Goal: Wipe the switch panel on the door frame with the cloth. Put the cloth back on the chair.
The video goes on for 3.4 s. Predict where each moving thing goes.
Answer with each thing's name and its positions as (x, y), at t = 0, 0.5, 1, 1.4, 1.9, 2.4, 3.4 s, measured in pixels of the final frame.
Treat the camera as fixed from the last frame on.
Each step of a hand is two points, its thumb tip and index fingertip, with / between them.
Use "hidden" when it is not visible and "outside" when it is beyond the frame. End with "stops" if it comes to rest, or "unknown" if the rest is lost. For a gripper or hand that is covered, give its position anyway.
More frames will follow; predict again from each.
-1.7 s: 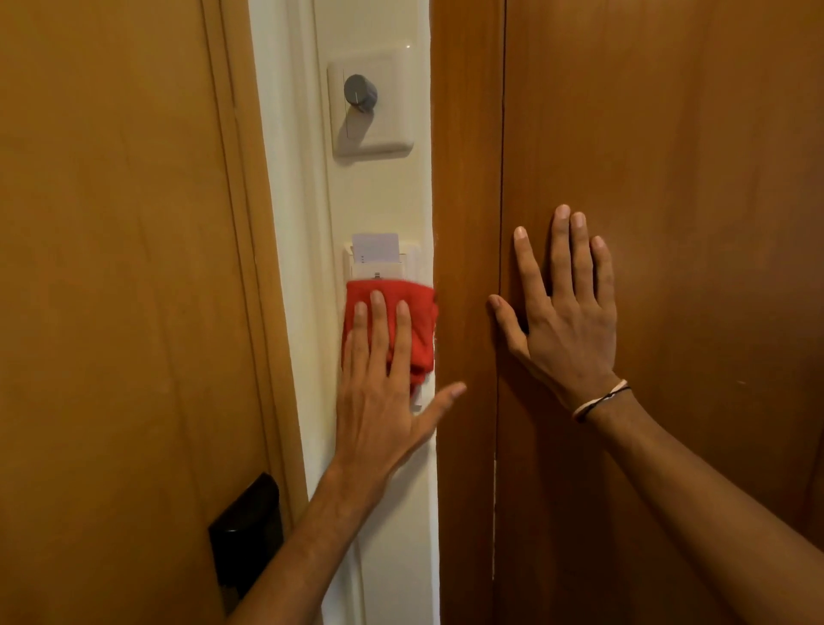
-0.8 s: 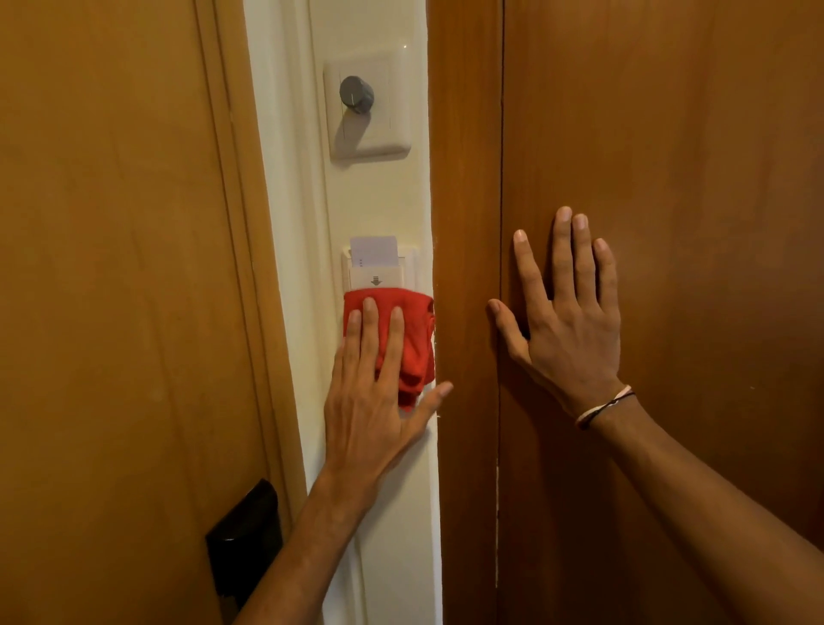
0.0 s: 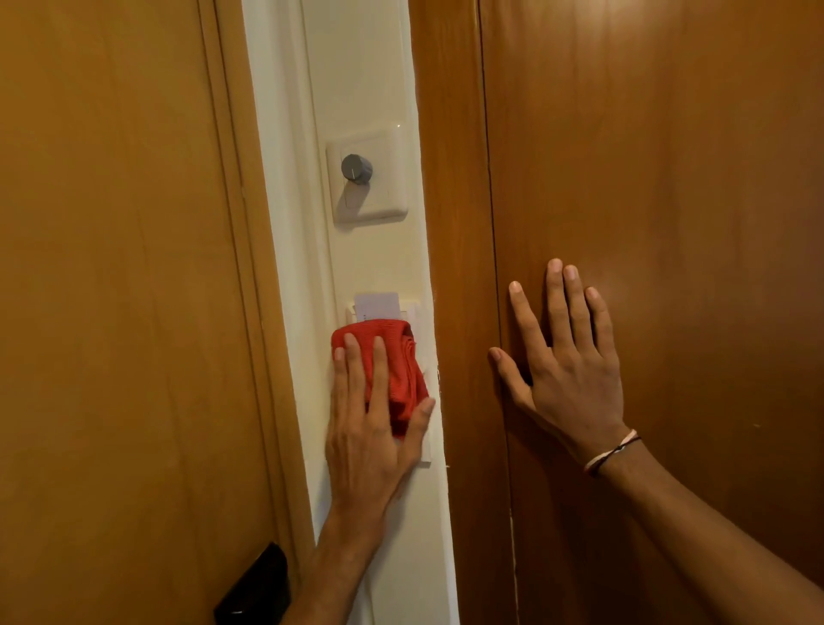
folded red cloth: (381, 374) (392, 381) (393, 380) (397, 381) (397, 391) (528, 429) outside
left hand: (434, 402)/(373, 347) (446, 415)/(390, 350) (443, 420)/(395, 354) (421, 399)/(397, 348) (376, 379)/(341, 349) (500, 411)/(471, 366) outside
right hand: (499, 346)/(526, 279) (497, 343)/(525, 277) (497, 344)/(526, 279) (497, 344)/(525, 279) (407, 372)/(426, 357) (551, 393)/(555, 375) outside

